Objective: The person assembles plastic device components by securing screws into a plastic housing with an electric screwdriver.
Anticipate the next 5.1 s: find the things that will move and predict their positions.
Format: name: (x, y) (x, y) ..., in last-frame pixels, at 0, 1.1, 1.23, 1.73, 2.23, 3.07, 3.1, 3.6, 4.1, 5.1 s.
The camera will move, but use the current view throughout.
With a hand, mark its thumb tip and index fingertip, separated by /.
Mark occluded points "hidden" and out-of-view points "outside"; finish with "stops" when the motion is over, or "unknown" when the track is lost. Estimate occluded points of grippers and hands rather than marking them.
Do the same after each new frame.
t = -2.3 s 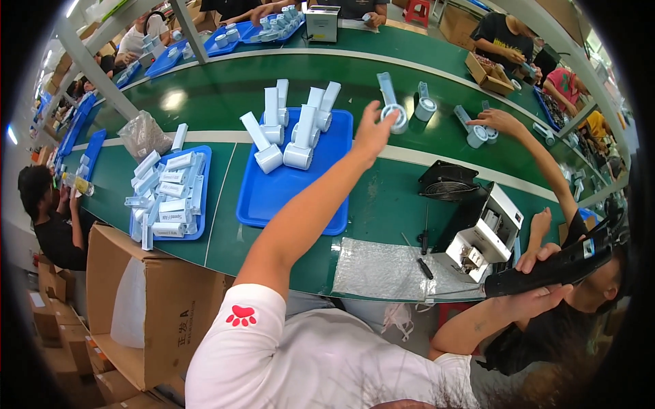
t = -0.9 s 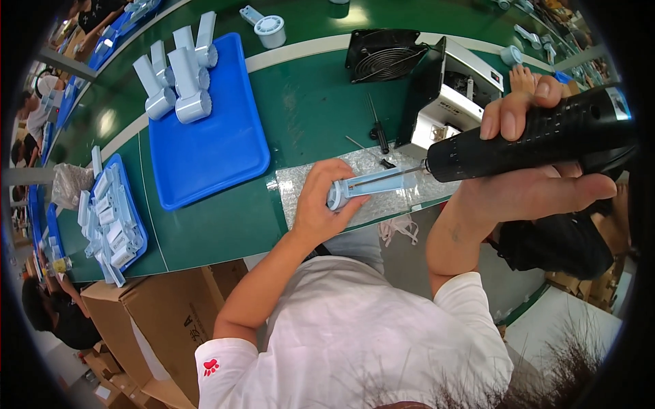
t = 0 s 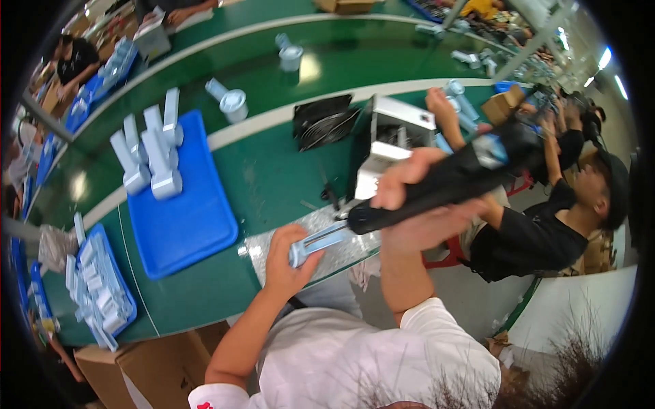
black electric screwdriver: (450, 179) (458, 179) (443, 173) (436, 203) (530, 203) (497, 136) (497, 134) (498, 140) (497, 148) (452, 189)
right hand: (493, 216)/(415, 155) (549, 197)/(483, 105) (534, 190)/(448, 116) (525, 223)/(486, 125) (586, 226)/(579, 130) (550, 158)/(514, 105) (541, 149)/(515, 100) (548, 156)/(512, 107) (549, 170)/(488, 115) (549, 226)/(475, 142)

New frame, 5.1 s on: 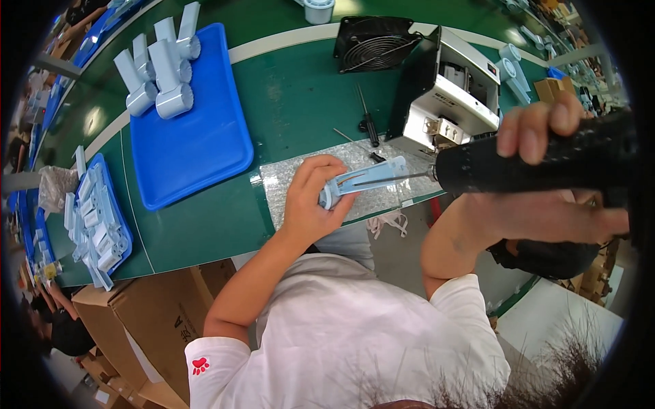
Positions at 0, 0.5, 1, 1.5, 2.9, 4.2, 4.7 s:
black electric screwdriver: (532, 162) (508, 151) (514, 166) (581, 152) (518, 140) (578, 117) (545, 190)
light blue plastic housing: (357, 182) (356, 183) (352, 180) outside outside stops
light blue plastic housing: (170, 87) (170, 87) (170, 87) (170, 87) (351, 176) (337, 172) (349, 177)
left hand: (350, 190)/(343, 171) (351, 195)/(343, 173) (354, 192)/(346, 170) outside/(257, 9) (349, 191)/(337, 167) (341, 186)/(329, 161) (347, 188)/(334, 168)
right hand: (612, 247)/(571, 117) (600, 225)/(537, 98) (582, 245)/(589, 112) (627, 203)/(602, 95) (616, 248)/(580, 90) (624, 143)/(600, 92) (619, 243)/(587, 135)

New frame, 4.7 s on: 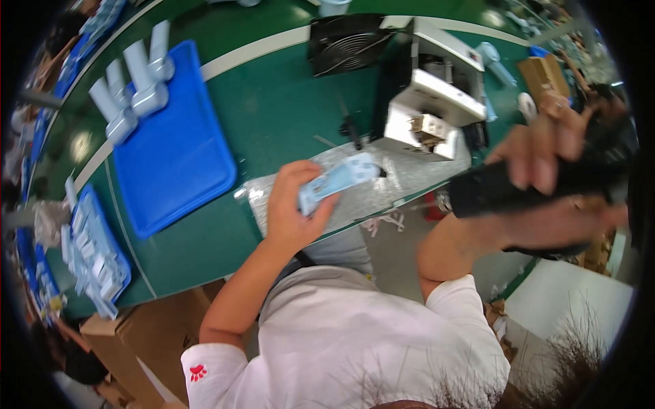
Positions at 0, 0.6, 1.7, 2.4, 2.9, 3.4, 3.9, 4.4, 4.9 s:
black electric screwdriver: (537, 179) (485, 149) (565, 88) (547, 134) (501, 163) (493, 174) (499, 138) (575, 160) (583, 83)
light blue plastic housing: (334, 183) (342, 191) (328, 182) (337, 186) (346, 191) (350, 195) (345, 187) outside outside
left hand: (334, 194)/(317, 176) (333, 202)/(324, 179) (330, 193)/(318, 174) (330, 195)/(320, 177) (337, 200)/(326, 178) (340, 204)/(329, 182) (338, 203)/(327, 176) (231, 20)/(187, 22) (160, 91)/(145, 94)
right hand: (620, 226)/(578, 116) (597, 232)/(525, 104) (601, 122)/(579, 65) (608, 181)/(559, 90) (602, 265)/(545, 101) (598, 272)/(532, 125) (600, 259)/(611, 94) (625, 221)/(605, 93) (607, 110)/(591, 61)

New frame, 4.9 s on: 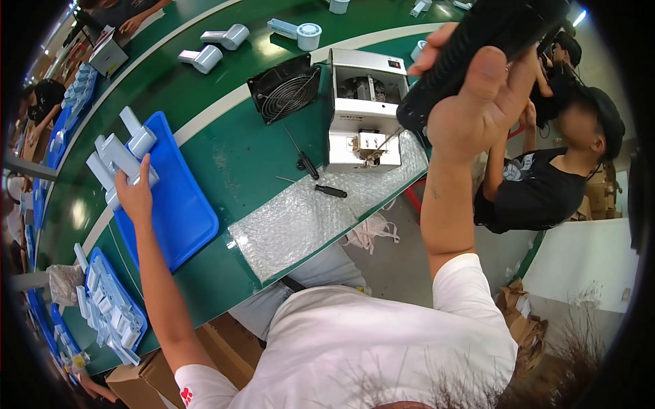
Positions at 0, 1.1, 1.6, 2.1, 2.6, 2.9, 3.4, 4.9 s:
black electric screwdriver: (476, 51) (454, 70) (409, 166) (374, 172) (500, 142) (455, 63) (423, 174) (458, 63)
light blue plastic housing: (131, 166) (281, 221) (300, 228) (291, 230) (282, 225) (285, 223) (296, 232) (292, 232)
left hand: (145, 159)/(134, 163) (289, 233)/(275, 220) (308, 233)/(291, 221) (308, 236)/(289, 223) (300, 231)/(282, 219) (299, 230)/(281, 218) (311, 234)/(294, 221) (306, 233)/(288, 221)
right hand: (506, 64)/(487, 21) (516, 50)/(487, 16) (560, 220)/(453, 84) (499, 200)/(404, 113) (581, 142)/(523, 36) (492, 57)/(483, 17) (565, 233)/(492, 68) (504, 60)/(494, 23)

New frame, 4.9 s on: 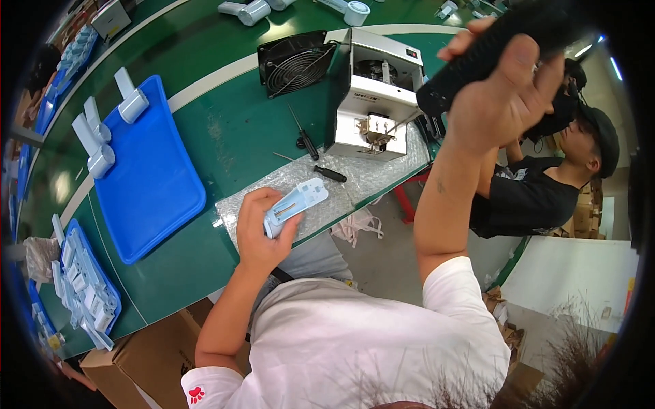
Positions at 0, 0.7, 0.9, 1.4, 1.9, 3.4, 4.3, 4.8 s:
black electric screwdriver: (491, 53) (434, 158) (423, 168) (417, 178) (515, 187) (470, 154) (416, 134) (488, 144)
light blue plastic housing: (293, 207) (300, 210) (299, 212) (300, 214) (277, 199) (180, 28) stops
light blue plastic housing: (131, 99) (131, 99) (131, 99) (131, 99) (131, 99) (311, 202) (300, 210) (291, 192)
left hand: (299, 215)/(282, 200) (302, 220)/(288, 202) (304, 220)/(289, 203) (306, 223)/(289, 204) (287, 209)/(274, 187) (308, 213)/(295, 194) (306, 218)/(290, 200) (300, 209)/(282, 193)
right hand: (537, 57)/(527, 26) (564, 239)/(489, 89) (551, 231)/(472, 96) (528, 245)/(460, 120) (585, 209)/(582, 157) (581, 184)/(501, 69) (538, 177)/(443, 89) (570, 146)/(510, 63)

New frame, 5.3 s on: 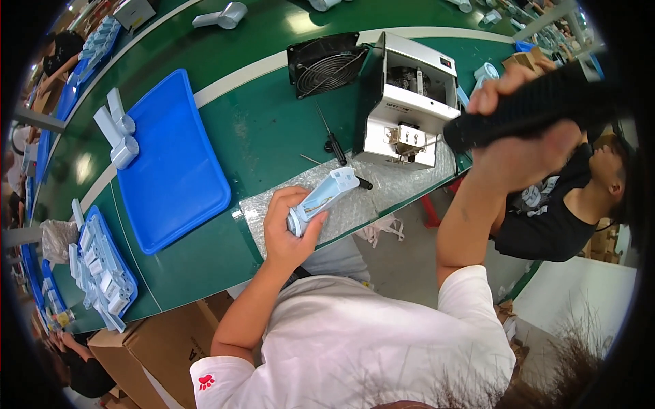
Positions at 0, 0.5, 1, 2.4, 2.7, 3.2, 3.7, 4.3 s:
black electric screwdriver: (527, 110) (516, 84) (523, 97) (464, 162) (465, 171) (470, 198) (559, 114) (527, 98)
light blue plastic housing: (319, 201) (319, 205) (322, 205) (335, 210) (337, 212) (344, 215) (347, 220) (313, 202)
left hand: (322, 213)/(309, 198) (320, 217)/(306, 200) (323, 216)/(310, 202) (335, 220)/(319, 202) (335, 222)/(319, 202) (338, 226)/(322, 205) (334, 224)/(323, 206) (317, 218)/(303, 202)
right hand: (583, 144)/(528, 71) (574, 117)/(539, 55) (591, 124)/(510, 63) (577, 219)/(503, 95) (567, 231)/(499, 113) (534, 243)/(550, 126) (616, 136)/(592, 88) (595, 138)/(519, 59)

